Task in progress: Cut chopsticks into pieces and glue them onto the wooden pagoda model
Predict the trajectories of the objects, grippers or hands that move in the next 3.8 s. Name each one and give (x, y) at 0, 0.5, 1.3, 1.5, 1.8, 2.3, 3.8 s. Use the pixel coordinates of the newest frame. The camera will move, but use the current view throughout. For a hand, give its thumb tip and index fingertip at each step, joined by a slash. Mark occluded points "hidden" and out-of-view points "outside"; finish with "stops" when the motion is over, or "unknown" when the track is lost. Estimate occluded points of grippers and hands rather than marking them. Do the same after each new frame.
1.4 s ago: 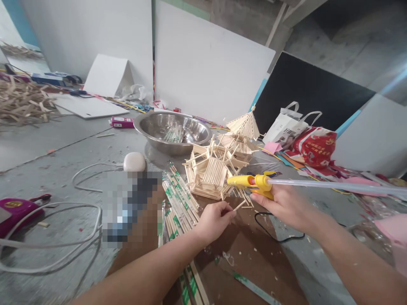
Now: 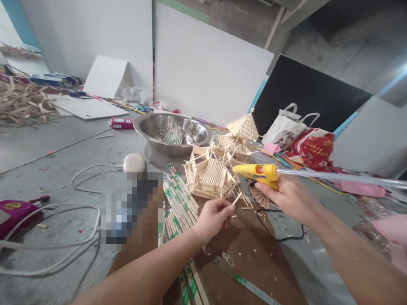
short wooden chopstick piece: (235, 201) (230, 190) (225, 184) stops
left hand: (236, 206)/(232, 214) (228, 197)/(228, 202) (224, 190)/(226, 196) stops

